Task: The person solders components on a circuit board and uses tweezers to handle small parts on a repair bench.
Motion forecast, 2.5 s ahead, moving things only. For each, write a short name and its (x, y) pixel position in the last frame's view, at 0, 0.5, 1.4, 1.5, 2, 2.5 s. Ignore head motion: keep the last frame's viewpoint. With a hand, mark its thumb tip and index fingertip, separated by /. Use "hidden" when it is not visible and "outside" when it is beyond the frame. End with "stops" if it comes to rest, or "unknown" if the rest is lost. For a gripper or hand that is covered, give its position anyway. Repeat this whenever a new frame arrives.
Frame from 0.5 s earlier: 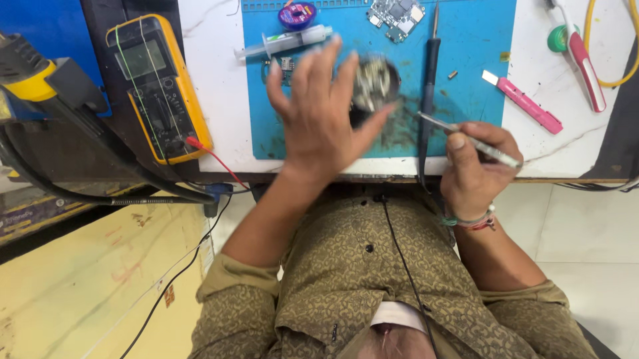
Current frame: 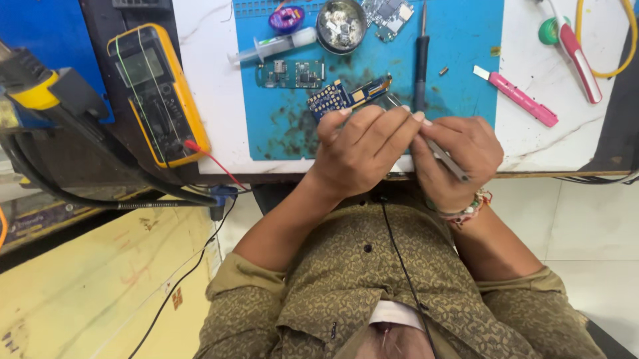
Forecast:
metal tweezers: (427, 139) (344, 116) (337, 112) (339, 110) (339, 114) (344, 118)
dark-handled soldering iron: (420, 78) (420, 78) (496, 122) (477, 130) (430, 148) (420, 153)
left hand: (400, 132)/(412, 112) (360, 109)/(355, 100) (360, 106)/(348, 102) (360, 106)/(349, 101) (360, 105)/(351, 104) (363, 107)/(355, 104)
right hand: (414, 134)/(427, 126) (406, 117)/(431, 94) (463, 134)/(493, 121) (464, 139)/(487, 121) (414, 133)/(426, 123) (398, 136)/(410, 127)

